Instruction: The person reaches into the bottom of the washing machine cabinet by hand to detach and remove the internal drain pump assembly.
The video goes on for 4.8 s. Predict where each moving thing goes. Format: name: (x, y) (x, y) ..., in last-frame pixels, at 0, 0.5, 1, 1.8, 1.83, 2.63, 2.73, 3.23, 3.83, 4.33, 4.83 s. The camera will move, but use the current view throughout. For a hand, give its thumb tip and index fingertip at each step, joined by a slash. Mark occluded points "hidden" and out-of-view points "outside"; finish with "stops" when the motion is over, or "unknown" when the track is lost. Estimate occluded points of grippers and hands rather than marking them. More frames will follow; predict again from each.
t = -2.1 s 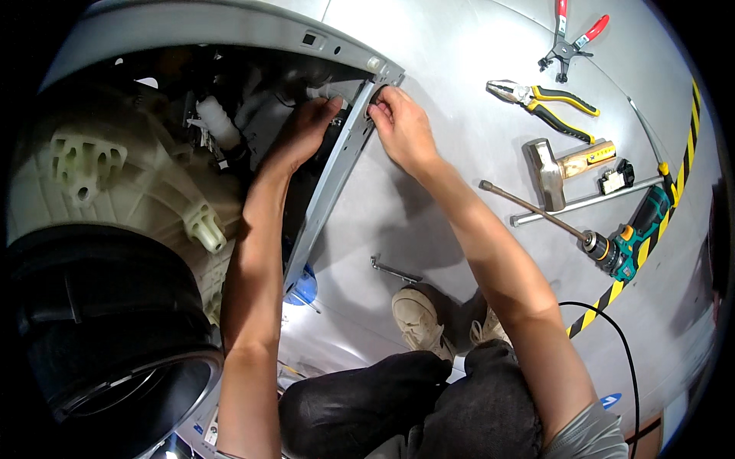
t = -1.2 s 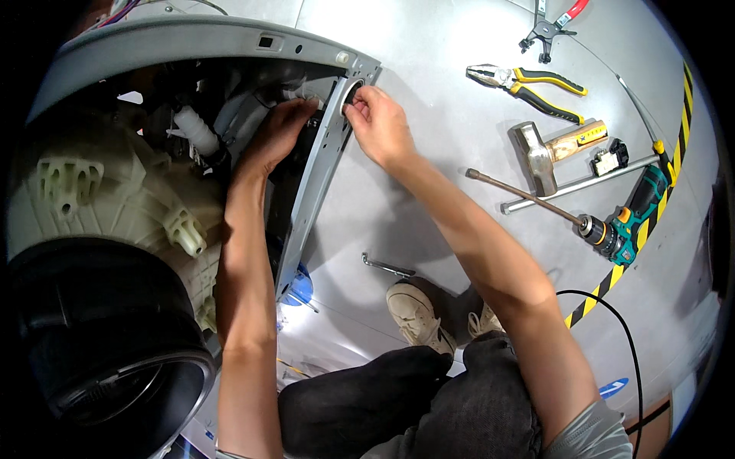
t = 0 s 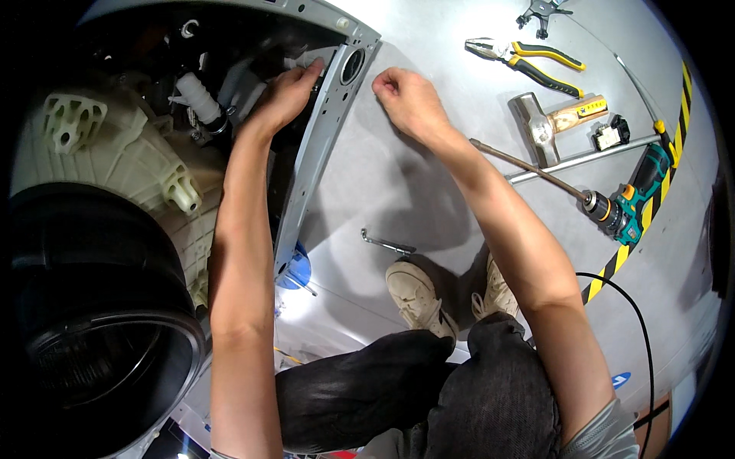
left hand: (316, 62)/(313, 78) (319, 57)/(313, 77) (304, 62)/(298, 77) (315, 216)/(303, 194) (313, 213)/(301, 192) (271, 191)/(263, 182) (258, 192)/(256, 183) (245, 198)/(252, 186) (320, 198)/(296, 181) (332, 206)/(291, 184) (333, 206)/(295, 184)
right hand: (377, 85)/(378, 84) (350, 71)/(359, 68) (350, 72)/(360, 68) (356, 68)/(367, 67) (356, 67)/(367, 66) (379, 93)/(386, 91) (372, 98)/(378, 94) (334, 129)/(342, 125) (248, 114)/(247, 92) (191, 120)/(191, 94) (196, 115)/(202, 100)

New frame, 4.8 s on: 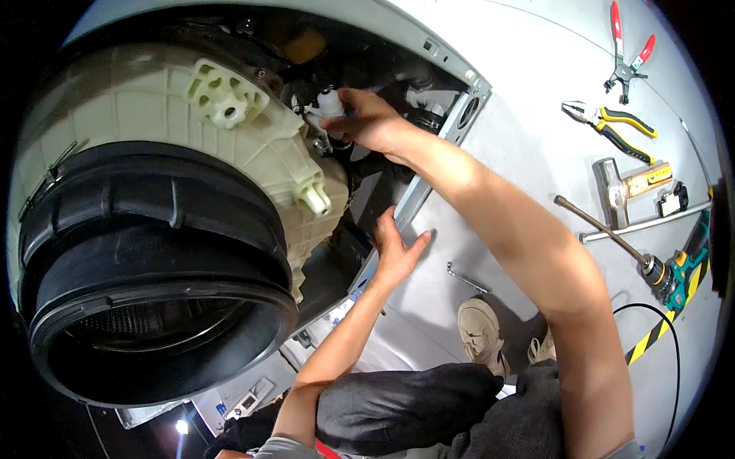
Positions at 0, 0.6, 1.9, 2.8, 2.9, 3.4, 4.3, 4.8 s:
white drain pump assembly with gray hose: (427, 101) (427, 101) (427, 101) (427, 101) (427, 101) (435, 102) (439, 104) (442, 100)
left hand: (425, 235)/(393, 208) (431, 235)/(395, 208) (426, 228)/(399, 199) (422, 102)/(399, 87) (427, 89)/(405, 81) (427, 84)/(420, 82) (441, 87)/(434, 82) (441, 88)/(433, 89)
right hand: (320, 124)/(325, 111) (309, 80)/(324, 89) (553, 188)/(549, 183) (563, 184)/(560, 181) (564, 184)/(561, 182) (564, 186)/(561, 184) (564, 186)/(560, 183) (506, 140)/(503, 136)

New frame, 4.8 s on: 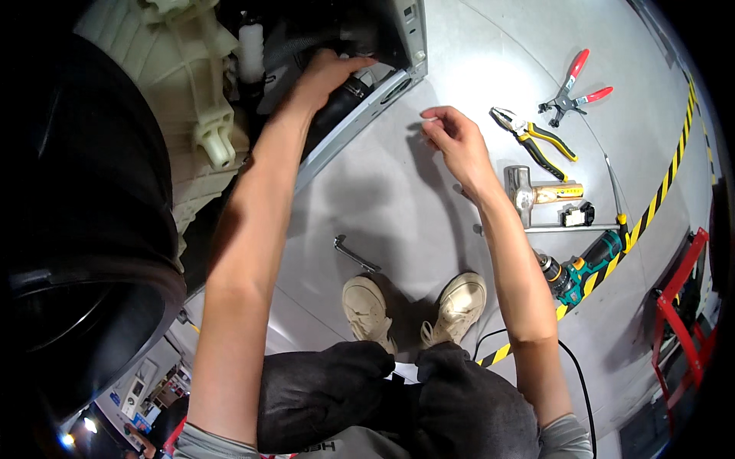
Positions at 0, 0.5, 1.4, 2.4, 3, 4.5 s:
white drain pump assembly with gray hose: (371, 72) (373, 68) (345, 58) (352, 66) (356, 65) (361, 110)
left hand: (372, 61)/(360, 60) (385, 45)/(359, 34) (376, 64)/(343, 46) (329, 35)/(307, 29) (306, 49)/(298, 40) (308, 152)/(344, 109)
right hand: (423, 126)/(420, 122) (405, 124)/(403, 122) (415, 115)/(411, 113) (419, 122)/(416, 119) (392, 98)/(407, 75) (356, 86)/(397, 62)

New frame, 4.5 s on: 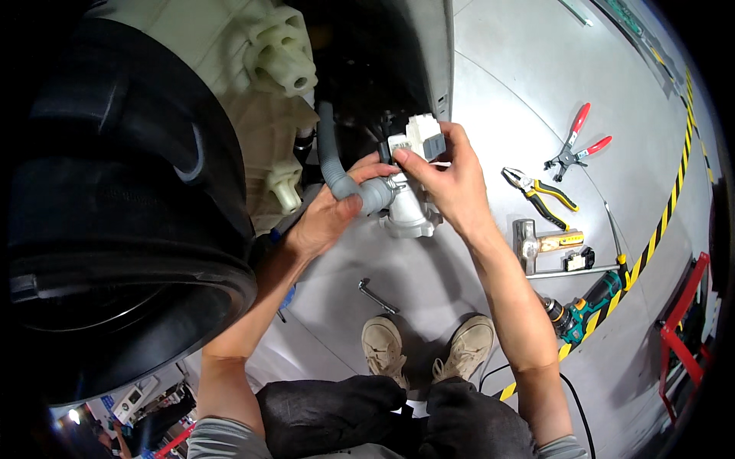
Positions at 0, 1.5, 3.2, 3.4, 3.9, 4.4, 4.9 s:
white drain pump assembly with gray hose: (407, 178) (390, 204) (381, 213) stops
left hand: (362, 205)/(388, 172) (355, 242)/(358, 189) (345, 243)/(353, 189) (343, 244)/(351, 190) stops
right hand: (401, 156)/(430, 134) (401, 195)/(426, 163) (386, 130)/(381, 124) (367, 137)/(366, 132) (340, 141)/(338, 133) (330, 136)/(329, 126) (351, 89)/(351, 76)

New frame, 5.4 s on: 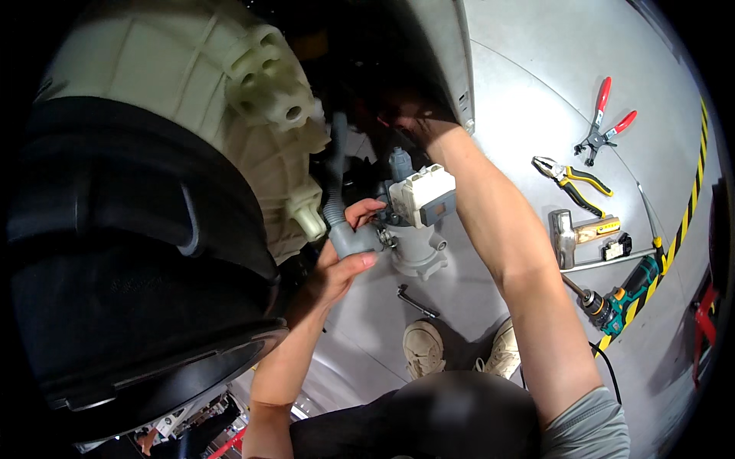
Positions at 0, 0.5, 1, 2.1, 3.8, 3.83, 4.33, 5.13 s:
white drain pump assembly with gray hose: (413, 223) (425, 211) (431, 189) (428, 183) (416, 220) (418, 219) (426, 213) (435, 187)
left hand: (373, 261)/(378, 200) (401, 243)/(388, 190) (428, 214)/(405, 174) (420, 205)/(392, 176) (401, 240)/(384, 200) (403, 240)/(385, 199) (416, 232)/(394, 193) (435, 202)/(407, 173)
right hand: (370, 79)/(357, 78) (392, 110)/(381, 117) (415, 109)/(402, 104) (409, 102)/(397, 103) (399, 103)/(391, 101) (400, 103)/(392, 101) (398, 104)/(389, 103) (412, 100)/(408, 96)

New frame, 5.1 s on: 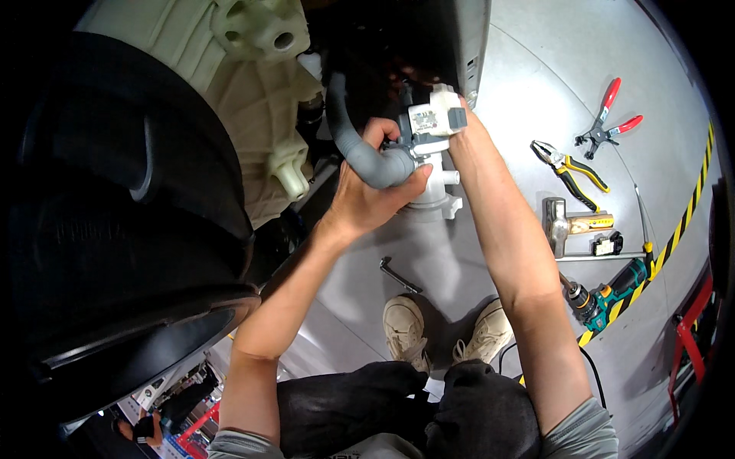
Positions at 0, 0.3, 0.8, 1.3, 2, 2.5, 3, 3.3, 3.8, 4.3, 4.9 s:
white drain pump assembly with gray hose: (427, 156) (416, 143) (386, 177) (393, 161) (398, 158) (400, 156) (395, 151) (389, 153) (380, 154) (384, 156) (378, 153)
left hand: (427, 172)/(399, 140) (414, 155)/(393, 131) (387, 187)/(365, 164) (399, 173)/(369, 156) (406, 169)/(375, 152) (407, 169)/(376, 153) (403, 159)/(371, 147) (395, 158)/(368, 149) (380, 161)/(352, 149) (387, 163)/(357, 151) (379, 162)/(351, 148)
right hand: (409, 69)/(405, 64) (405, 63)/(401, 60) (388, 69)/(383, 59) (385, 75)/(378, 71) (382, 76)/(382, 76) (385, 76)/(382, 74) (382, 77)/(377, 73) (381, 79)/(378, 77) (395, 79)/(393, 56) (383, 75)/(381, 65) (376, 82)/(373, 79)

